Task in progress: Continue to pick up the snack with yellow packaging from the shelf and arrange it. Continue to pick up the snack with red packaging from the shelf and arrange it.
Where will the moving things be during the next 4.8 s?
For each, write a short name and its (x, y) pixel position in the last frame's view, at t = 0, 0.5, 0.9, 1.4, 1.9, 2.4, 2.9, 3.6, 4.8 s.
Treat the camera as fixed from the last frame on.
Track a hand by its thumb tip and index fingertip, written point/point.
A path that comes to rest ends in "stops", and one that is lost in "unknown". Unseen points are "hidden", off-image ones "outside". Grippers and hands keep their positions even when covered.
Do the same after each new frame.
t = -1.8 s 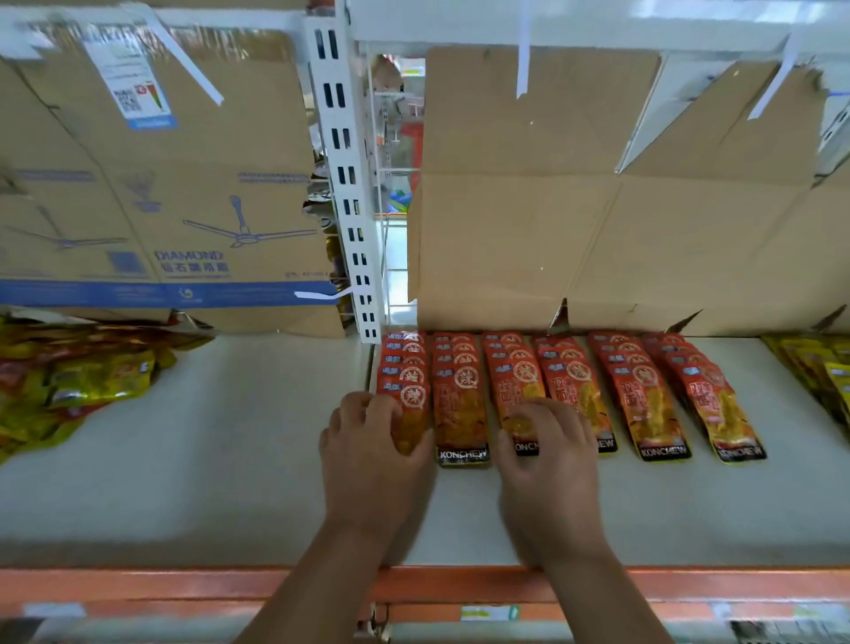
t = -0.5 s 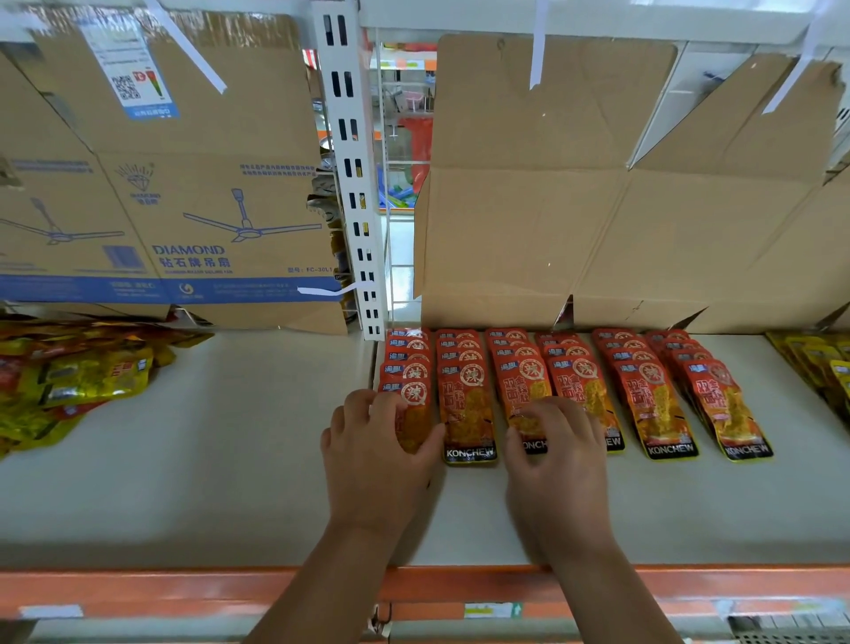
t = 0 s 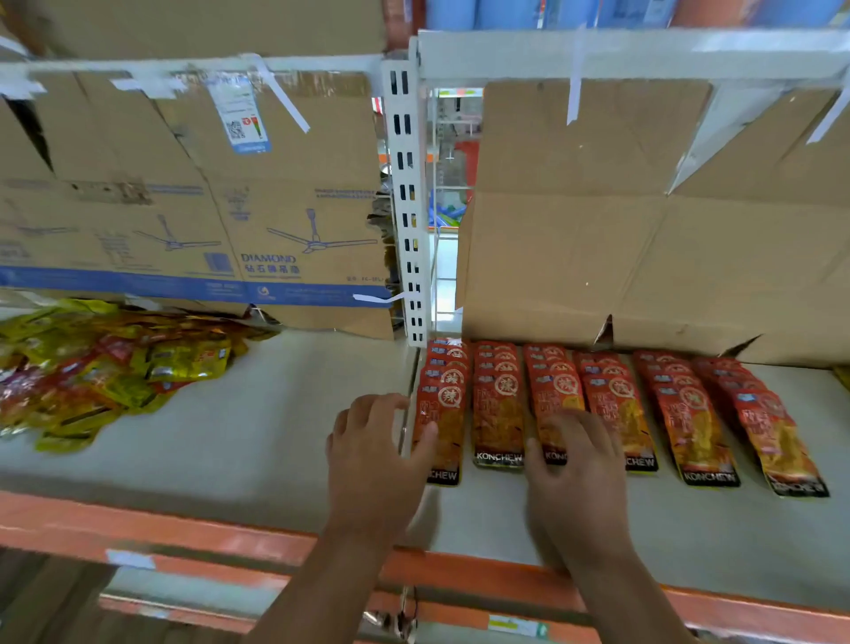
red snack packet: hidden hidden hidden hidden hidden hidden outside outside (5, 391)
yellow snack packet: hidden hidden hidden hidden hidden hidden (8, 394) (6, 406) (70, 393)
left hand: (430, 424)/(407, 406) (284, 431)/(268, 405) outside outside outside outside outside outside outside/(8, 391)
right hand: (533, 445)/(545, 426) (371, 433)/(378, 396) (121, 441)/(144, 395) outside (63, 388)/(92, 359) (84, 394)/(83, 382) (25, 378)/(12, 377) outside/(43, 388) (42, 426)/(73, 406)

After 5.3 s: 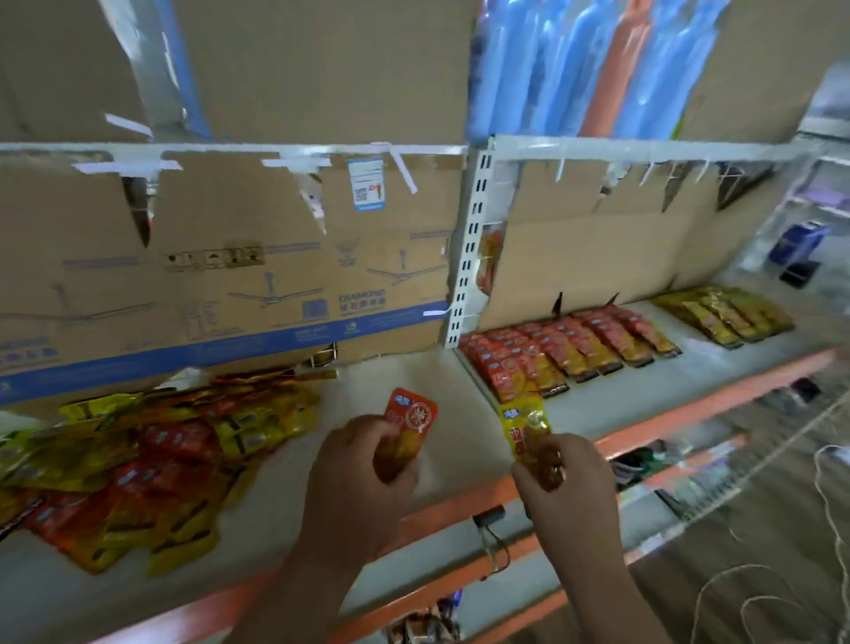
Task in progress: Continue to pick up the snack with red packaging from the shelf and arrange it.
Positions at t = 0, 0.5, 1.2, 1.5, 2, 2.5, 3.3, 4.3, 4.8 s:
red snack packet: (405, 428) (561, 398) (579, 334) (570, 339) (542, 367) (539, 370) (544, 367) (542, 367) (542, 379)
yellow snack packet: (530, 433) (684, 404) (655, 339) (630, 334) (621, 342) (618, 343) (618, 343) (620, 343) (631, 334)
left hand: (417, 466)/(400, 442) (580, 421)/(567, 400) (596, 341)/(576, 323) (590, 345)/(568, 330) (570, 368)/(550, 365) (565, 368)/(546, 367) (577, 359)/(550, 369) (576, 367)/(558, 363) (616, 373)/(597, 356)
right hand: (515, 468)/(531, 450) (664, 431)/(691, 417) (644, 360)/(660, 346) (623, 350)/(633, 337) (622, 366)/(627, 348) (619, 366)/(624, 348) (621, 366)/(623, 350) (621, 364)/(626, 349) (629, 354)/(635, 341)

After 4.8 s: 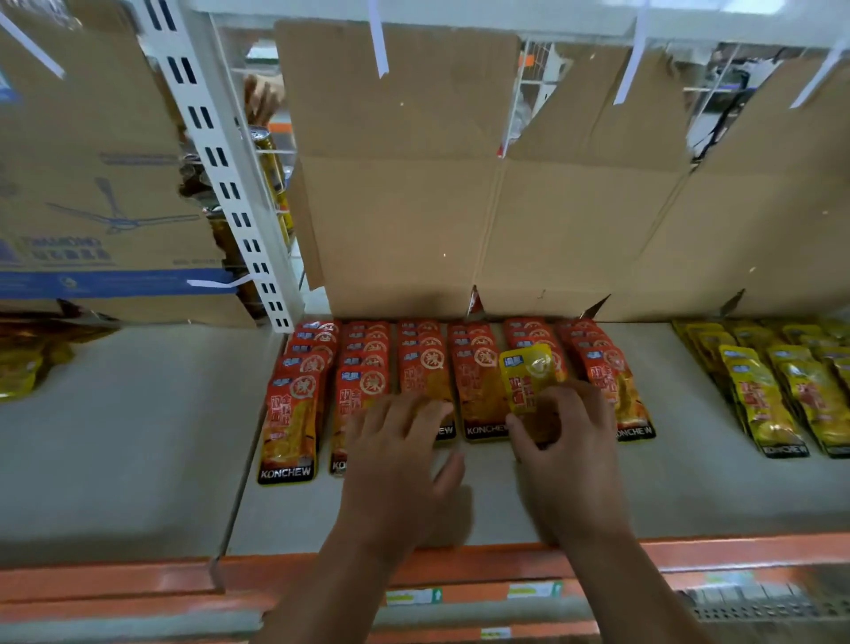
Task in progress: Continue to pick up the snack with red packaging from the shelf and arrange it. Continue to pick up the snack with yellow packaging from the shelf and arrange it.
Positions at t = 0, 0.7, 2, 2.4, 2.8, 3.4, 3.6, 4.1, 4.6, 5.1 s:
yellow snack packet: (531, 388) outside (801, 406) (801, 408) (804, 407) (810, 410) (822, 414) outside hidden hidden
left hand: (454, 448)/(443, 409) (745, 487)/(737, 442) (725, 410)/(711, 406) (725, 410)/(710, 407) (727, 410)/(711, 407) (729, 409)/(711, 406) (737, 409)/(719, 401) (720, 448)/(697, 423) (220, 554)/(164, 475) outside
right hand: (509, 420)/(536, 399) (812, 471)/(845, 459) (760, 436)/(786, 419) (754, 437)/(786, 415) (753, 436)/(786, 415) (763, 429)/(791, 407) (781, 423)/(803, 406) (767, 445)/(772, 416) (280, 546)/(318, 402) outside

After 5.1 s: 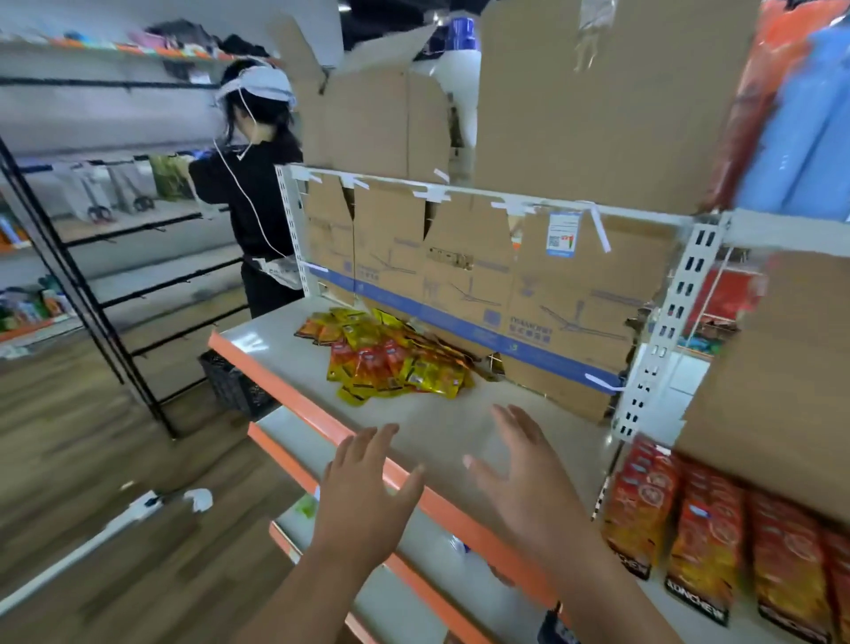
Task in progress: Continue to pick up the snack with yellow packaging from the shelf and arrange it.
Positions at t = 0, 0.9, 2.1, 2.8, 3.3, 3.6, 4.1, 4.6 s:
red snack packet: hidden hidden (350, 345) (366, 376) (371, 376) (373, 377) (377, 383) (419, 378)
yellow snack packet: hidden hidden (390, 366) (399, 386) (406, 397) (409, 409) (429, 407) (466, 415)
left hand: (419, 465)/(399, 423) (366, 375)/(353, 355) (354, 315)/(356, 313) (354, 389)/(371, 371) (365, 392)/(373, 372) (360, 392)/(371, 377) (368, 401)/(375, 380) (411, 398)/(420, 378)
right hand: (468, 451)/(494, 396) (393, 373)/(402, 354) (400, 360)/(394, 365) (395, 402)/(403, 387) (408, 399)/(414, 404) (409, 400)/(409, 407) (417, 411)/(441, 400) (451, 423)/(478, 411)

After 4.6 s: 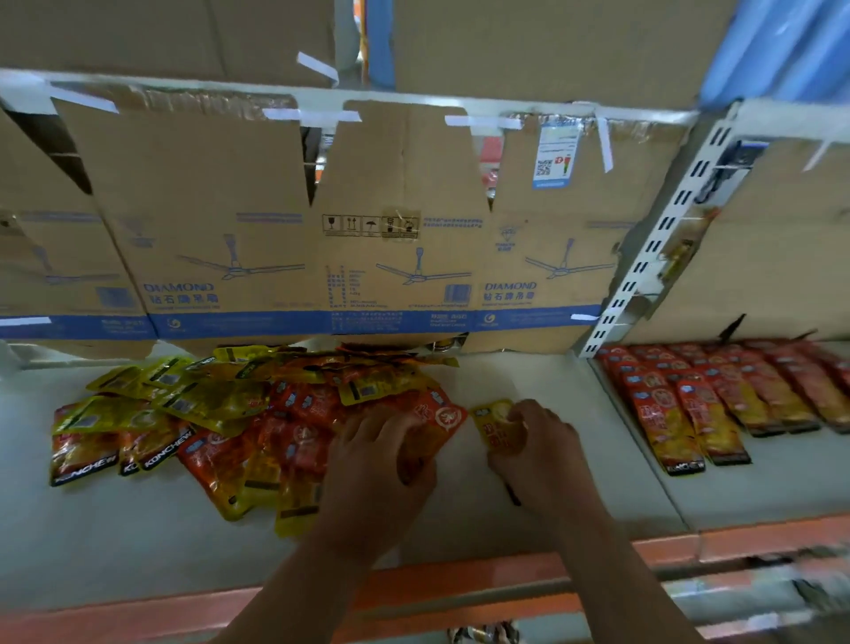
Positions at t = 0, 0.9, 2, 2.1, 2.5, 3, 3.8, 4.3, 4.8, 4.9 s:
red snack packet: (429, 429) (742, 454) (730, 416) (728, 419) (730, 425) (713, 424) (710, 425) (718, 425) (703, 432) (703, 432)
yellow snack packet: (501, 433) outside (819, 410) (807, 412) (800, 420) (802, 418) (795, 420) (800, 418) outside outside
left hand: (431, 462)/(418, 424) (747, 495)/(735, 445) (756, 432)/(722, 389) (757, 434)/(717, 394) (771, 432)/(727, 405) (754, 435)/(715, 412) (760, 433)/(716, 412) (771, 433)/(732, 412) (828, 426)/(790, 392) (845, 429)/(810, 394)
right hand: (493, 455)/(507, 419) outside (798, 425)/(814, 391) (794, 430)/(807, 394) (797, 447)/(798, 407) (801, 444)/(798, 407) (790, 444)/(793, 407) (793, 439)/(796, 405) (834, 423)/(849, 395) outside

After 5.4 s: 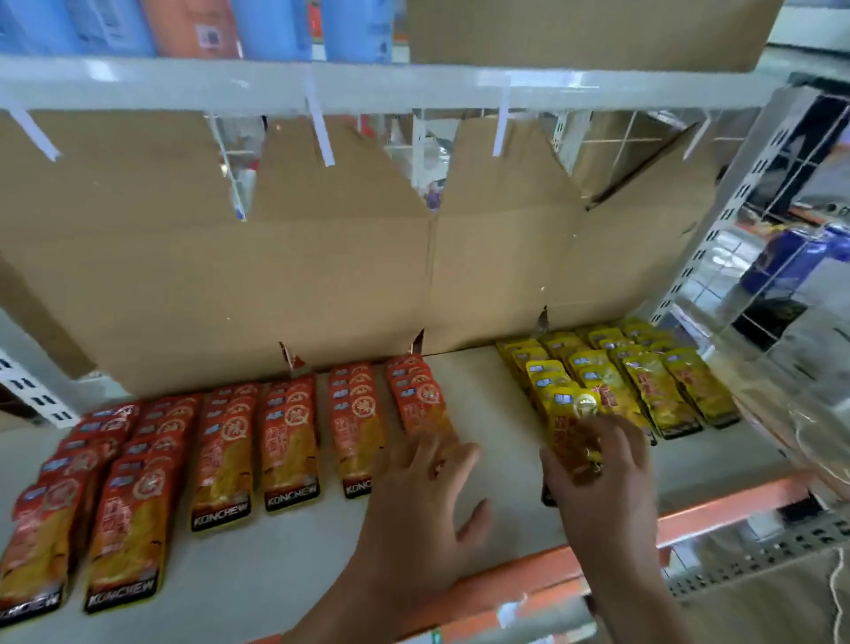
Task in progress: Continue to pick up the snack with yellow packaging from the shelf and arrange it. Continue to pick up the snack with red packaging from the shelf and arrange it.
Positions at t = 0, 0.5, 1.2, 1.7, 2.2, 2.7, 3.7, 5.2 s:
yellow snack packet: (572, 434) (658, 394) (650, 393) (646, 393) (656, 394) (664, 397) (736, 614) hidden
left hand: (486, 505)/(477, 458) (568, 420)/(543, 391) (568, 424)/(537, 395) (568, 425)/(537, 396) (569, 424)/(536, 395) (573, 425)/(543, 395) outside/(10, 607) outside
right hand: (542, 458)/(576, 425) (617, 423)/(635, 393) (606, 427)/(620, 395) (604, 432)/(619, 399) (608, 427)/(623, 400) (619, 422)/(629, 398) (227, 625)/(246, 521) outside

